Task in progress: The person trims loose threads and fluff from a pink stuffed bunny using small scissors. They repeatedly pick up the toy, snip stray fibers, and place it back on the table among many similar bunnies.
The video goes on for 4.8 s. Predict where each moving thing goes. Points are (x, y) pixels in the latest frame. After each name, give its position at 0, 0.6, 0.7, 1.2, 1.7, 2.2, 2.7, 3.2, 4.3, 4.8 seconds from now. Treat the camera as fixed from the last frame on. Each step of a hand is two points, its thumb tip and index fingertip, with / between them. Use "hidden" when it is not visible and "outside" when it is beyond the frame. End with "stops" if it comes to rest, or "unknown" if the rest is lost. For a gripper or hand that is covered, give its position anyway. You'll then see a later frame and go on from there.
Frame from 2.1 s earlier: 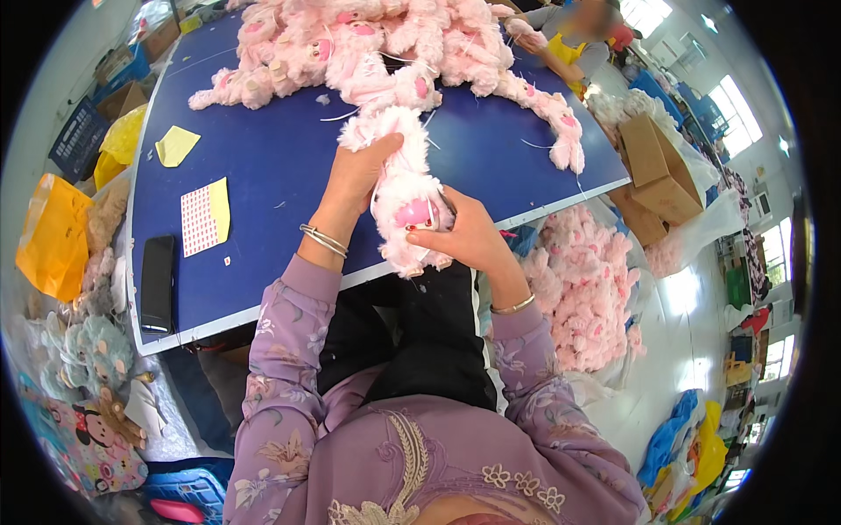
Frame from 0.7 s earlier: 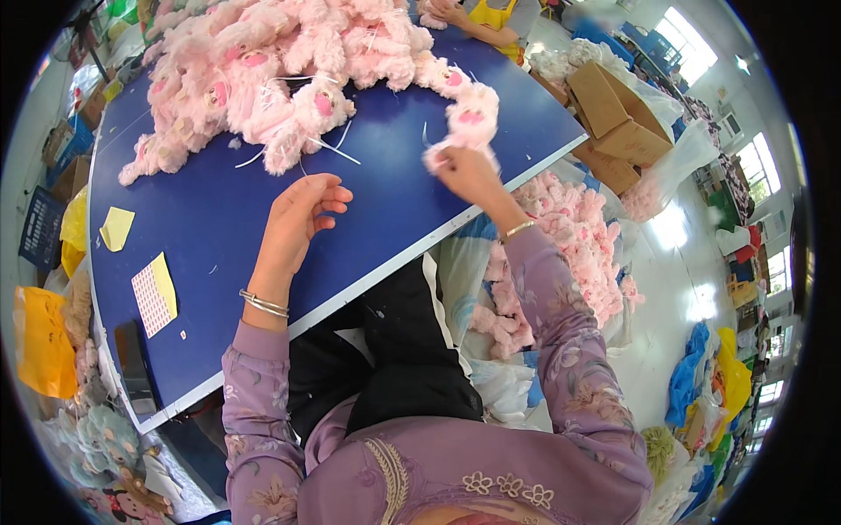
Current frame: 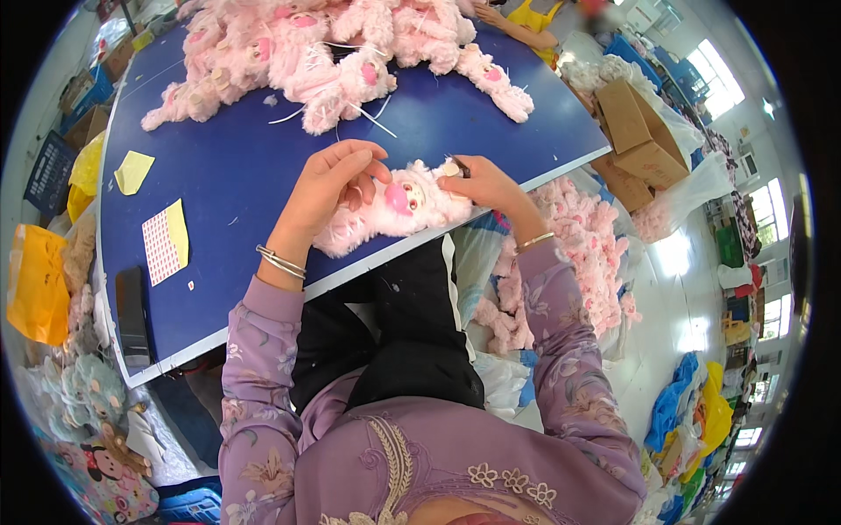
pink plush bunny: (392, 203) (375, 148) (373, 150) (380, 151) (377, 163) (624, 100) hidden hidden hidden hidden
pink plush bunny: (350, 87) (350, 87) (350, 87) (350, 87) (350, 87) (343, 86) (348, 90) (346, 198) (343, 207) (345, 206)
small thread scissors with pink cord: (461, 168) (443, 203) (439, 205) (435, 207) (425, 206) (532, 180) (454, 172) (400, 204) hidden hidden
left hand: (363, 153)/(381, 157) (392, 173)/(383, 135) (390, 171)/(379, 133) (395, 178)/(385, 141) (385, 165)/(374, 136) (331, 127)/(301, 92) (336, 119)/(331, 114) (298, 133)/(332, 121) (344, 169)/(364, 155) (325, 147)/(327, 134)
right hand: (444, 184)/(444, 174) (414, 201)/(421, 192) (410, 204)/(415, 195) (410, 207)/(414, 197) (403, 215)/(418, 214) (545, 146)/(537, 137) (428, 168)/(420, 167) (386, 229)/(373, 183) (366, 257)/(358, 225) (367, 255)/(357, 225)

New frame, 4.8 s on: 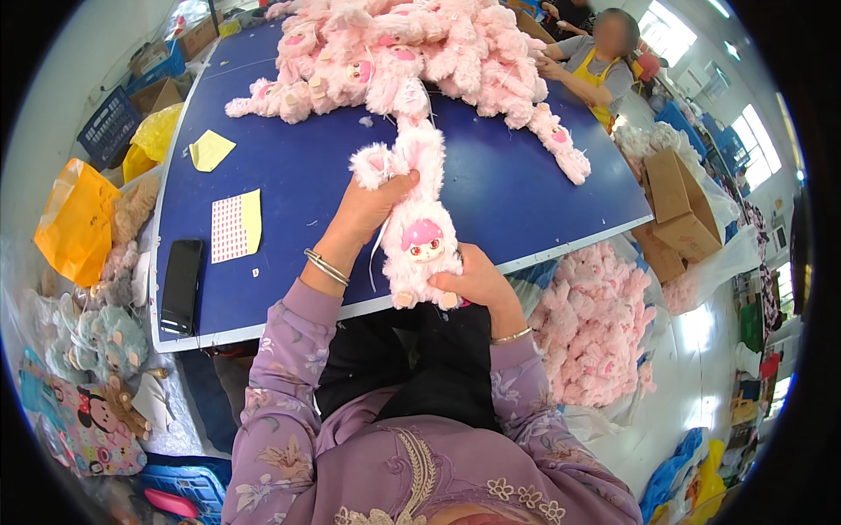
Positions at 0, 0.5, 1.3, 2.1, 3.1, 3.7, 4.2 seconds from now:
pink plush bunny: (419, 234) (681, 185) hidden hidden hidden hidden hidden
pink plush bunny: (398, 77) (398, 77) (426, 187) (409, 211) (401, 221) stops
small thread scissors with pink cord: hidden (626, 236) (500, 225) (467, 225) (446, 250) (443, 253) (428, 247)
left hand: (415, 176)/(416, 166) (387, 147)/(392, 148) (375, 222)/(379, 227) (387, 243)/(387, 252) (410, 197)/(416, 187) (391, 173)/(393, 163) (357, 152)/(366, 147)
right hand: (431, 281)/(424, 253) (648, 220)/(630, 192) (483, 218)/(474, 222) (447, 228)/(460, 220) (411, 259)/(417, 231) (424, 255)/(421, 248) (412, 257)/(417, 249)

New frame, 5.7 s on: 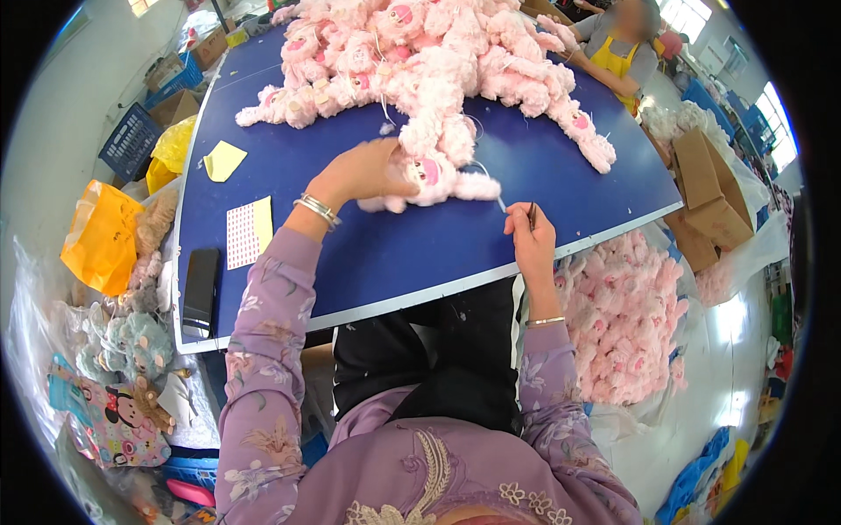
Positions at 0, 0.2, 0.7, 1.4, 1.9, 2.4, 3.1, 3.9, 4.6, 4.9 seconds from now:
pink plush bunny: (426, 177) (433, 203) (481, 225) (444, 241) (423, 235) (403, 242) stops
small thread scissors with pink cord: (532, 217) (530, 220) (522, 232) (518, 223) (515, 214) (509, 198) (499, 172) (444, 188) (431, 202) (433, 203)
left hand: (416, 191)/(400, 152) (415, 221)/(393, 185) (462, 271)/(448, 243) (433, 207)/(434, 227) (392, 174)/(404, 186) (386, 170)/(401, 188) (385, 168)/(393, 197) (394, 175)/(400, 207) (388, 172)/(392, 203) (387, 172)/(398, 197)
right hand: (518, 208)/(509, 214) (517, 210)/(508, 216) (488, 230)/(488, 209) (447, 274)/(457, 223) (468, 219)/(478, 196) (404, 213)/(412, 198) (456, 175)/(462, 181) (413, 206)/(426, 211) (406, 205)/(415, 205) (435, 179)/(447, 194)

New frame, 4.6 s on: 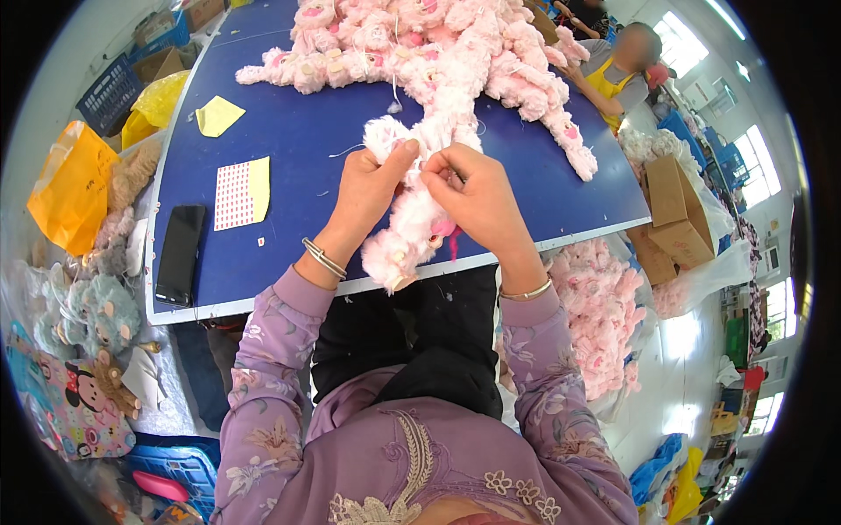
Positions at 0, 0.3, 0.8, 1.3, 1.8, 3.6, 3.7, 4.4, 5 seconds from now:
pink plush bunny: (418, 214) (421, 210) (424, 206) (427, 207) (421, 204) (427, 199) (432, 205) (436, 212) (436, 211)
small thread scissors with pink cord: (453, 177) (456, 179) (461, 181) (461, 179) (461, 178) (497, 192) (511, 187) (476, 190) (477, 189)
left hand: (412, 144)/(409, 174) (413, 143)/(416, 170) (417, 145)/(423, 165) (423, 151)/(428, 167) (416, 151)/(422, 166) (418, 152)/(424, 180) (422, 155)/(427, 182) (418, 154)/(434, 167) (418, 153)/(435, 169)
right hand: (430, 177)/(437, 178) (462, 157)/(466, 173) (445, 183)/(458, 188) (446, 184)/(459, 184) (441, 178)/(448, 184) (493, 156)/(480, 168) (505, 152)/(492, 163) (467, 196)/(470, 190) (466, 200)/(467, 191)

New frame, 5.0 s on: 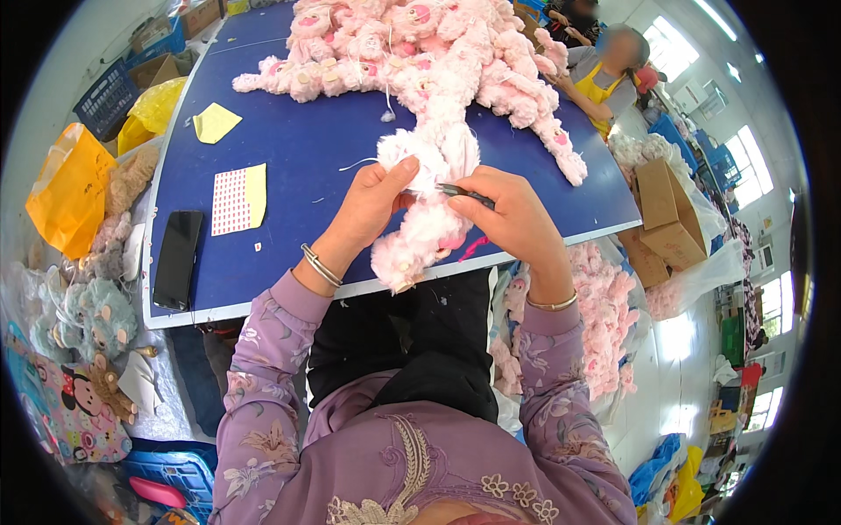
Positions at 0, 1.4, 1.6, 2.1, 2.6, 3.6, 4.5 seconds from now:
pink plush bunny: (427, 217) (427, 218) (427, 220) (431, 251) (451, 247) (498, 266) hidden
pink plush bunny: (447, 92) (447, 92) (447, 92) (447, 92) (447, 92) (447, 92) (464, 110)
small thread scissors with pink cord: (467, 194) (479, 179) (467, 171) (533, 190) (512, 244) hidden (573, 275)
left hand: (409, 160)/(426, 176) (414, 167)/(428, 173) (435, 201)/(440, 175) (447, 221)/(435, 206) (430, 243)/(433, 220) (508, 246)/(505, 237) (427, 149)/(422, 121)
right hand: (457, 205)/(457, 196) (452, 188)/(461, 181) (440, 172)/(447, 177) (525, 176)/(510, 189) (497, 235)/(490, 242) (494, 295)/(503, 259) (576, 260)/(565, 253)

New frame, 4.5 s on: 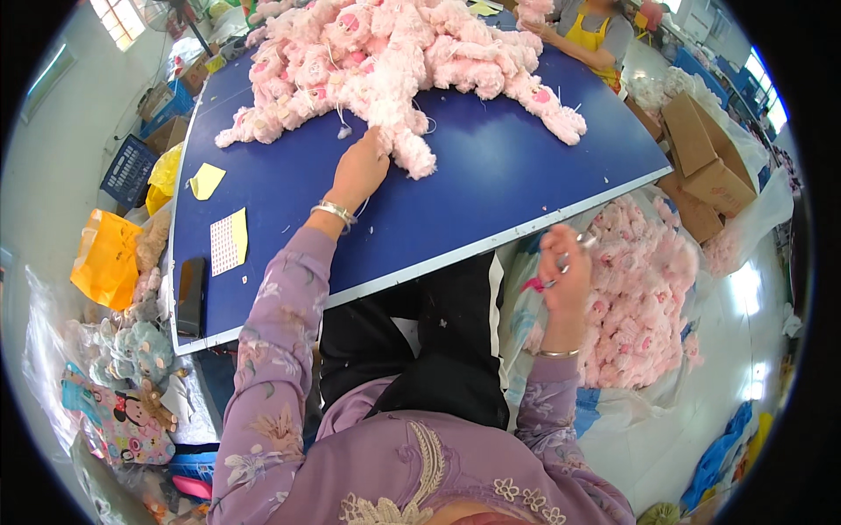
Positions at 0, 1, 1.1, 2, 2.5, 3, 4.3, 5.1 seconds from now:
pink plush bunny: (393, 105) (407, 231) (401, 233) (398, 251) (405, 262) (403, 264) (740, 219) hidden
pink plush bunny: hidden (356, 108) (356, 108) (356, 108) (356, 108) (356, 108) (369, 105) (426, 184)
small thread scissors with pink cord: (573, 252) hidden hidden hidden hidden hidden (600, 196) (485, 210)
left hand: (384, 154)/(374, 127) (405, 190)/(411, 170) (402, 186)/(408, 166) (389, 177)/(395, 176) (390, 197)/(400, 189) (397, 186)/(401, 191) (388, 160)/(372, 140) (407, 190)/(392, 159)
right hand: (572, 233)/(558, 228) (408, 257)/(410, 218) (402, 259)/(404, 221) (401, 279)/(398, 241) (417, 290)/(407, 255) (417, 296)/(404, 253) (636, 189)/(589, 149) (465, 205)/(458, 211)

